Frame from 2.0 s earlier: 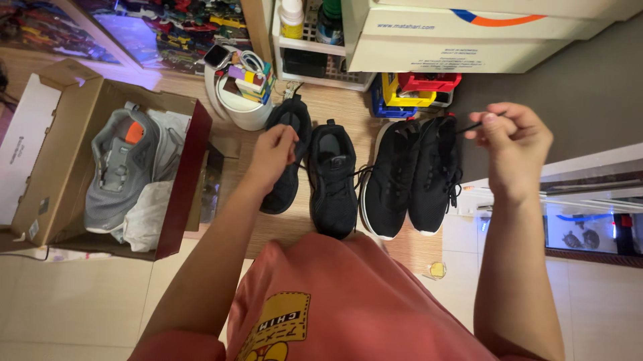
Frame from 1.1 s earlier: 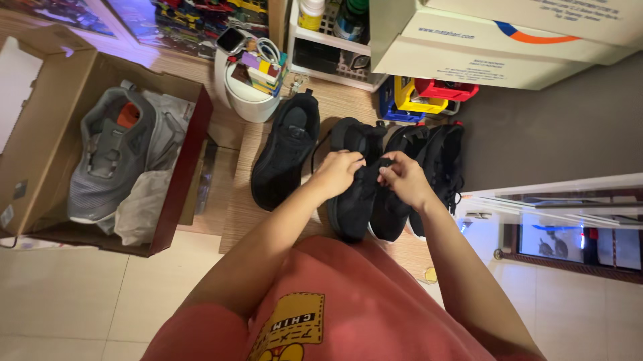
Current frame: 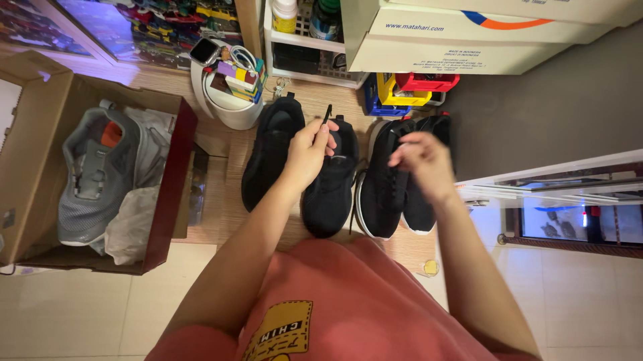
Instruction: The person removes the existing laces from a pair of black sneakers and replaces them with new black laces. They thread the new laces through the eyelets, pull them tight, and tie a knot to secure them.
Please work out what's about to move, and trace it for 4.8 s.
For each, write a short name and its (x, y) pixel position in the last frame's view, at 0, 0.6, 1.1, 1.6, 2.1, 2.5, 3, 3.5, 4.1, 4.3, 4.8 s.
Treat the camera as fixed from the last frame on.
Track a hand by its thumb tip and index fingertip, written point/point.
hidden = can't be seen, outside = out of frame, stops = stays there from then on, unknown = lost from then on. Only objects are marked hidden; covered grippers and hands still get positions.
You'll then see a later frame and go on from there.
black shoelace: (337, 160) (365, 149) (369, 141) (362, 151) (359, 140) (359, 143) (355, 147) (355, 145) (341, 122) (341, 125) (334, 145)
left hand: (327, 126)/(337, 130) (363, 132)/(371, 135) (365, 149)/(363, 160) (349, 123)/(357, 114) (356, 114)/(362, 108) (352, 124)/(353, 122) (338, 172)/(338, 168) (342, 172)/(343, 167) (334, 124)/(338, 119) (346, 123)/(344, 117) (335, 136)/(338, 125)
right hand: (404, 147)/(402, 143) (406, 122)/(413, 120) (390, 124)/(387, 107) (387, 118)/(385, 115) (373, 111)/(371, 103) (378, 106)/(376, 107) (385, 98)/(383, 103) (379, 91)/(376, 94) (345, 141)/(341, 126) (345, 129)/(342, 118) (346, 149)/(342, 137)

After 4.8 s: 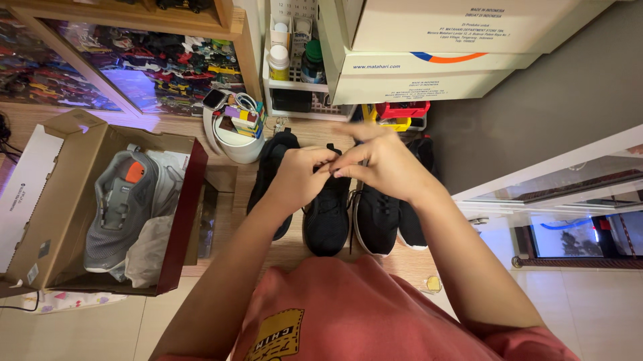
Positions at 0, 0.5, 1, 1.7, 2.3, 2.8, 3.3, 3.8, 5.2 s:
black shoelace: (333, 172) (339, 173) (344, 183) (325, 200) (330, 204) (329, 201) (329, 200) (333, 197) (330, 194)
left hand: (334, 166)/(335, 157) (341, 178)/(338, 171) (340, 186)/(340, 168) (216, 187)/(213, 186) (315, 204)/(309, 206) (313, 196)/(309, 198) (308, 192)/(304, 196) (326, 180)/(324, 181) (309, 189)/(310, 190)
right hand: (343, 175)/(338, 164) (344, 162)/(346, 161) (347, 180)/(346, 186) (402, 206)/(396, 204) (354, 205)/(353, 201) (364, 198)/(365, 196) (370, 204)/(370, 201) (370, 202)/(371, 198) (365, 179)/(367, 177)

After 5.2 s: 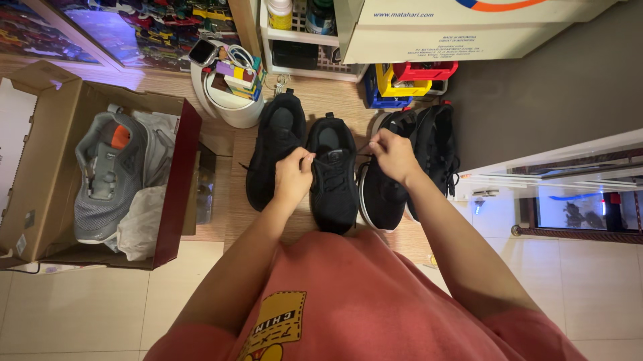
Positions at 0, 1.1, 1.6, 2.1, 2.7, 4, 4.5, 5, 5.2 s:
left hand: (310, 154)/(311, 156) (295, 166)/(291, 173) (305, 148)/(309, 158) (316, 155)/(322, 151) (319, 162)/(328, 151) (325, 164)/(327, 158) (322, 171)/(323, 153) (321, 166)/(315, 166) (326, 172)/(322, 175)
right hand: (372, 144)/(375, 143) (387, 154)/(385, 156) (367, 175)/(362, 172) (357, 162)/(358, 160) (355, 184)/(354, 188) (335, 172)/(331, 165) (330, 168)/(329, 157) (333, 172)/(331, 169) (332, 172)/(331, 169)

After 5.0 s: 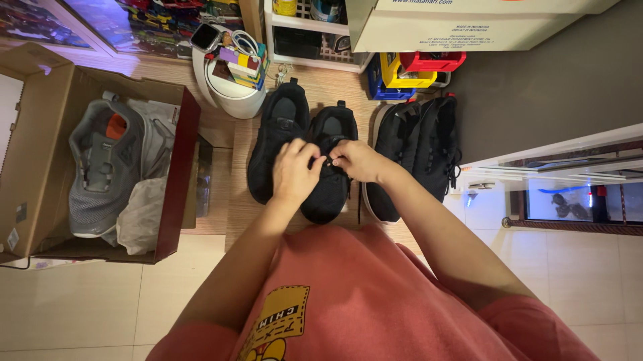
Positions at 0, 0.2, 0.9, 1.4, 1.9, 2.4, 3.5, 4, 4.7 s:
all-black sneaker: (329, 164) (329, 164) (329, 164) (329, 164) (329, 167) (335, 171) (333, 168) (334, 172) (340, 175)
black shoelace: (329, 162) (330, 163) (329, 159) (329, 158) (330, 161) (337, 163) (335, 163) (334, 171) (357, 170)
left hand: (323, 157)/(317, 157) (328, 163)/(323, 166) (307, 147)/(310, 152) (310, 142)/(311, 152) (299, 144)/(302, 147) (315, 179)/(309, 171) (297, 157)/(296, 152) (285, 164)/(285, 155) (343, 175)/(349, 169)
right hand: (334, 163)/(332, 159) (333, 162)/(332, 159) (354, 160)/(353, 155) (355, 162)/(354, 160) (357, 163)/(357, 159) (361, 158)/(364, 160) (358, 164)/(362, 164) (390, 174)/(389, 169) (362, 165)/(356, 173)

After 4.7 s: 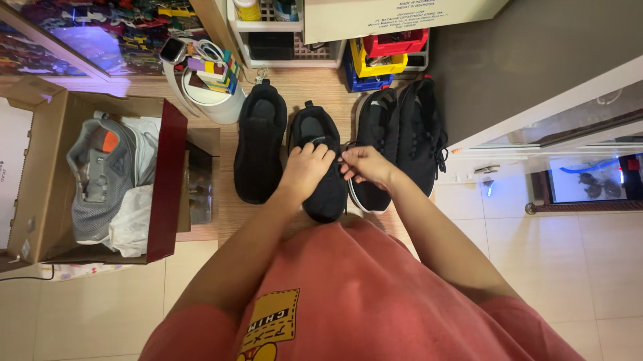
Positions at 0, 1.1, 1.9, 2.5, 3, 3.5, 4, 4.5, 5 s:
all-black sneaker: (318, 164) (316, 164) (308, 162) (309, 163) (304, 162) stops
black shoelace: (335, 158) (317, 160) (316, 162) (322, 165) (306, 158) (306, 155) (305, 157) stops
left hand: (322, 165)/(327, 158) (284, 162)/(295, 152) (313, 157)/(312, 153) (318, 161)/(321, 155) (272, 147)/(270, 145) (294, 159)/(290, 156) (296, 171)/(289, 162) (303, 172)/(302, 177) (288, 146)/(296, 153)
right hand: (343, 154)/(339, 162) (353, 176)/(354, 172) (326, 175)/(331, 175) (313, 191)/(313, 187) (350, 157)/(352, 150) (331, 151)/(333, 144) (322, 155)/(319, 144) (311, 160)/(309, 153) (312, 182)/(302, 177)

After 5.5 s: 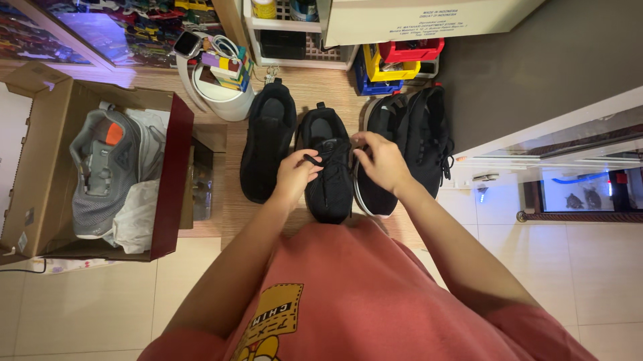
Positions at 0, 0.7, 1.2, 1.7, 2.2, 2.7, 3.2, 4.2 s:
black shoelace: (330, 160) (330, 161) (325, 164) (323, 167) (333, 176) (323, 166) (321, 163) (318, 163)
left hand: (311, 160)/(317, 152) (312, 146)/(316, 148) (302, 138)/(307, 141) (301, 147)/(288, 136) (325, 165)/(333, 156) (303, 157)/(309, 148) (306, 164)/(297, 163) (302, 130)/(306, 130)
right hand: (357, 150)/(356, 140) (347, 159)/(352, 159) (343, 174)/(346, 177) (341, 173)/(344, 179) (334, 186)/(334, 189) (322, 189)/(332, 190) (350, 155)/(350, 154) (344, 164)/(349, 175)

